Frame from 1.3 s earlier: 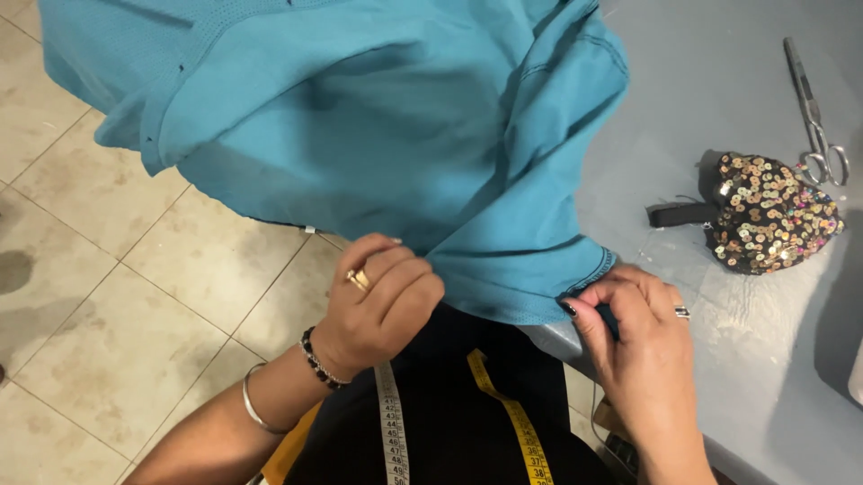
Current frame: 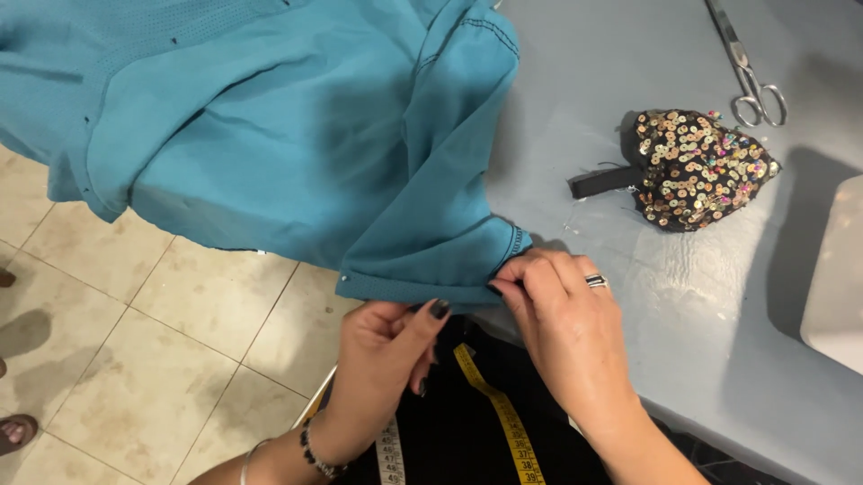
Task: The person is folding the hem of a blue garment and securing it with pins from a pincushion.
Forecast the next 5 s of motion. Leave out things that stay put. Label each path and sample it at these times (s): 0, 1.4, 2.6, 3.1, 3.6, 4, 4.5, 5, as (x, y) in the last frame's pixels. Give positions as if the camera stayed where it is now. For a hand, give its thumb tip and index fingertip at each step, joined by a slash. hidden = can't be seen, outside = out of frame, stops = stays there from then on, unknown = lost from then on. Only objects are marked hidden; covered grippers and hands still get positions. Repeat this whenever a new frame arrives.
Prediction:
blue shirt: (310, 135) (282, 154) (316, 99) (310, 95) (305, 91) (270, 146) (271, 158) (261, 151)
sewing pin: hidden hidden hidden (713, 120) (587, 219) (482, 301) (480, 307) (483, 314)
left hand: (442, 307)/(424, 357) (409, 282)/(395, 353) (412, 278)/(395, 345) (412, 278)/(399, 343) (413, 283)/(399, 341) (416, 289)/(403, 359) (425, 301)/(377, 367) (430, 307)/(395, 369)
right hand: (500, 282)/(512, 279) (515, 296)/(503, 306) (729, 131)/(728, 106) (723, 128)/(724, 124) (758, 131)/(761, 135) (502, 293)/(501, 298) (486, 306)/(495, 303) (492, 320)/(489, 311)

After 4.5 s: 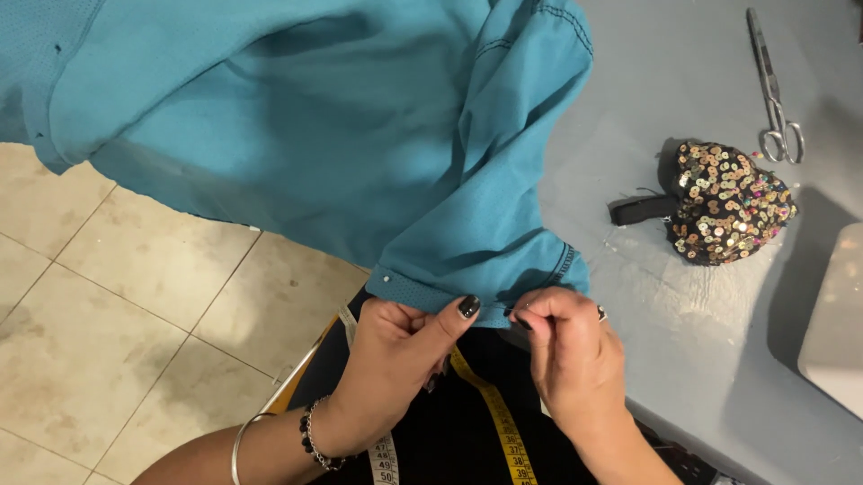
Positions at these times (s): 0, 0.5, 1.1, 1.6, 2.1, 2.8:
blue shirt: (330, 135) (327, 126) (300, 103) (324, 89) (330, 113) outside
sewing pin: (507, 310) (515, 319) (557, 305) (596, 293) (596, 293) hidden
left hand: (473, 306)/(417, 372) (479, 314)/(436, 375) (507, 332)/(467, 385) (541, 451)/(554, 430) (474, 332)/(471, 341) (336, 106)/(354, 93)
right hand: (528, 315)/(536, 311) (541, 332)/(537, 322) (536, 352)/(552, 319) (693, 279)/(738, 225) (616, 295)/(640, 235) (708, 250)/(683, 196)

